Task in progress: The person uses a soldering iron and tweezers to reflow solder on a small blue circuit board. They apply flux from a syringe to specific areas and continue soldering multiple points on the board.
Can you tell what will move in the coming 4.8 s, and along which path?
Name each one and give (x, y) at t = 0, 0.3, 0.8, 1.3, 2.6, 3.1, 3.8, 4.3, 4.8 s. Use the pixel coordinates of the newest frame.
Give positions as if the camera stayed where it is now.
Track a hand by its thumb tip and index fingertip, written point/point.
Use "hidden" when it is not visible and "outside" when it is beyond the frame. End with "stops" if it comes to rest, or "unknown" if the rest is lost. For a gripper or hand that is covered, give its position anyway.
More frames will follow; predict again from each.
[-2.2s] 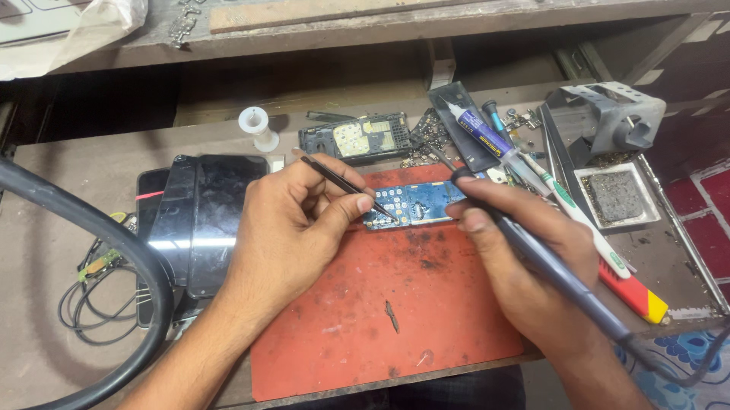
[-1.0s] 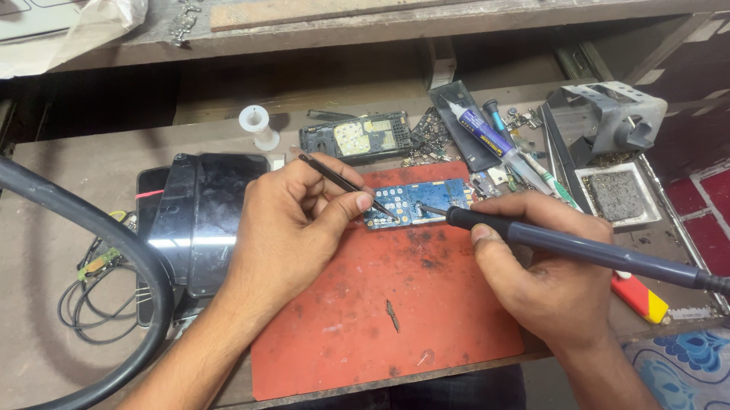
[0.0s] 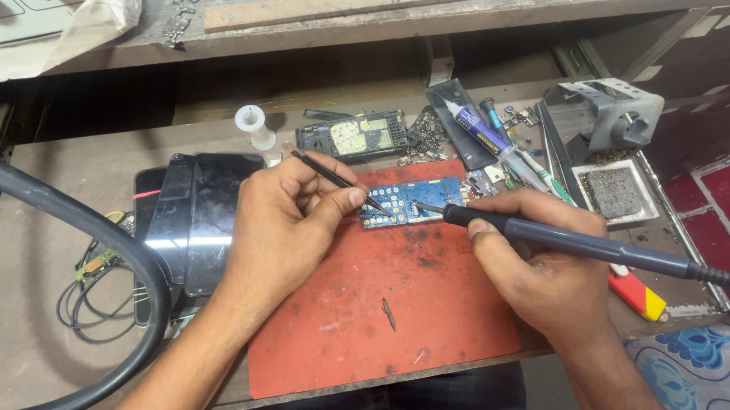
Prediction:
soldering iron: (559, 238) (559, 238) (560, 234) (562, 232) (644, 221) (690, 233) (718, 250) (653, 227) (598, 231)
black tweezers: (340, 182) (339, 183) (339, 180) (340, 179) hidden (449, 161) stops
flux syringe with purple label: (490, 140) (490, 140) (490, 140) (490, 140) (490, 140) (506, 149) (528, 148) (404, 101) (349, 140)
left hand: (355, 194)/(351, 191) (354, 194)/(350, 193) (351, 190)/(351, 190) (356, 186)/(354, 179) (378, 170)/(410, 109) (459, 155)/(474, 157) (506, 136)/(517, 134) (405, 130)/(365, 2) (367, 152)/(312, 43)
right hand: (479, 225)/(473, 209) (481, 226)/(474, 211) (479, 225)/(473, 211) (480, 222)/(474, 208) (605, 183)/(589, 168) (662, 194)/(647, 169) (700, 198)/(688, 167) (615, 182)/(589, 160) (545, 200)/(524, 178)

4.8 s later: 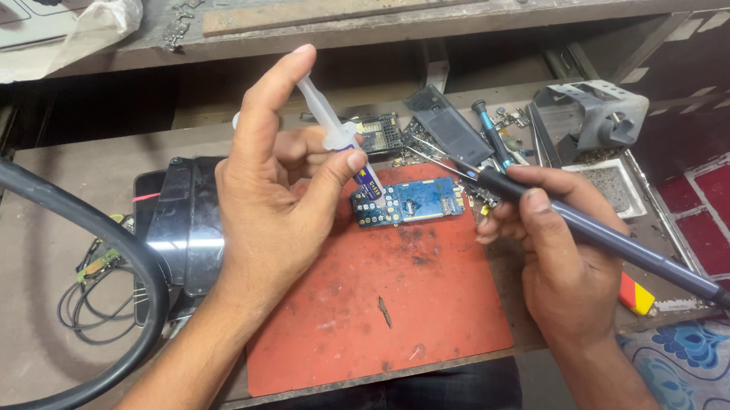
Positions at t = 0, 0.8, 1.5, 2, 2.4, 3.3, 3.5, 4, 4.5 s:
soldering iron: (587, 228) (584, 230) (584, 231) (583, 232) (584, 232) (585, 232) (586, 232) (589, 232) (697, 247)
flux syringe with purple label: (340, 139) (348, 146) (344, 142) (293, 116) (316, 131) (318, 155) (319, 156) (318, 149) (511, 146)
left hand: (358, 150)/(301, 43) (362, 152)/(320, 71) (347, 154)/(310, 76) (302, 122)/(235, 42) (324, 137)/(274, 53) (322, 168)/(276, 80) (326, 161)/(281, 76) (328, 150)/(283, 53) (460, 152)/(496, 133)
right hand: (535, 198)/(515, 177) (523, 199)/(505, 178) (526, 199)/(506, 178) (526, 198)/(507, 177) (527, 199)/(509, 178) (528, 196)/(510, 176) (528, 197)/(508, 176) (531, 199)/(512, 178) (683, 222)/(671, 186)

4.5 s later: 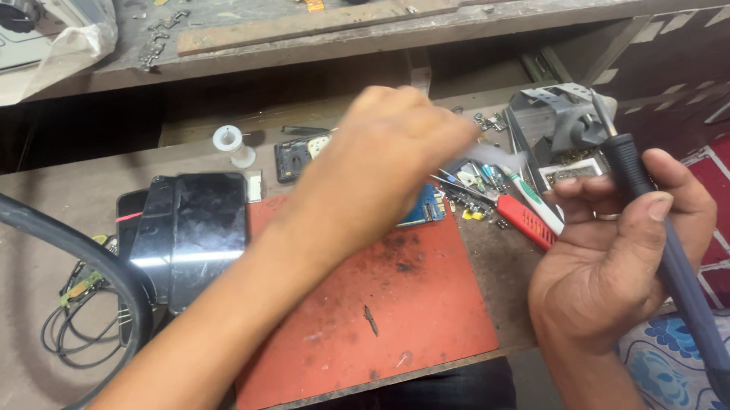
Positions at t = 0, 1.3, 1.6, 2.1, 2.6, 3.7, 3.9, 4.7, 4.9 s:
soldering iron: (664, 241) (678, 217) (699, 228) (699, 218) (694, 200) (707, 206) (704, 205) (537, 218) (537, 218)
black tweezers: (454, 186) hidden (498, 96) hidden hidden hidden hidden (242, 127) (253, 134)
flux syringe with purple label: (479, 150) (498, 164) (481, 153) stops
white plastic solder spool: (234, 145) (234, 145) (234, 145) (234, 145) (234, 145) (234, 145) (234, 145) (238, 141) (260, 142)
left hand: (431, 158)/(465, 139) (460, 165)/(474, 163) (479, 122)/(468, 108) (526, 141)/(560, 125) (521, 143)/(565, 119) (512, 153)/(569, 102) (504, 142)/(556, 101) (238, 151)/(228, 128) (264, 149)/(265, 105)
right hand: (648, 217)/(636, 182) (691, 192)/(623, 206) (689, 203)/(662, 199) (608, 178)/(617, 163) (602, 161)/(600, 155) (603, 161)/(597, 156) (644, 177)/(634, 180) (495, 202)/(470, 184) (496, 203)/(469, 195)

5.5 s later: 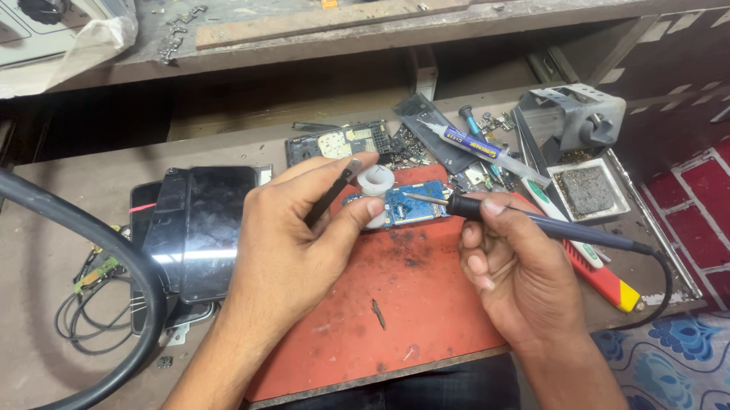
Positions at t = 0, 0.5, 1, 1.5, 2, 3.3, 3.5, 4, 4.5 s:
soldering iron: (536, 224) (536, 223) (533, 222) (534, 223) (535, 226) (522, 252) (515, 254) (511, 258) (511, 260)
black tweezers: (333, 194) (347, 200) (350, 201) (263, 136) (258, 127) (320, 187) (319, 186) stops
white plastic solder spool: (375, 189) (382, 193) (383, 193) (280, 145) (264, 135) (251, 139) stops
left hand: (372, 204)/(372, 161) (374, 207)/(382, 159) (375, 209)/(383, 163) (272, 162)/(270, 138) (268, 144)/(248, 118) (338, 193)/(330, 191) (334, 194)/(328, 192) stops
right hand: (499, 210)/(486, 208) (498, 210)/(485, 207) (496, 210)/(482, 207) (498, 210)/(485, 208) (498, 212)/(485, 210) (444, 237)/(441, 215) (437, 241)/(437, 218) (434, 249)/(435, 230) (434, 250)/(434, 231)

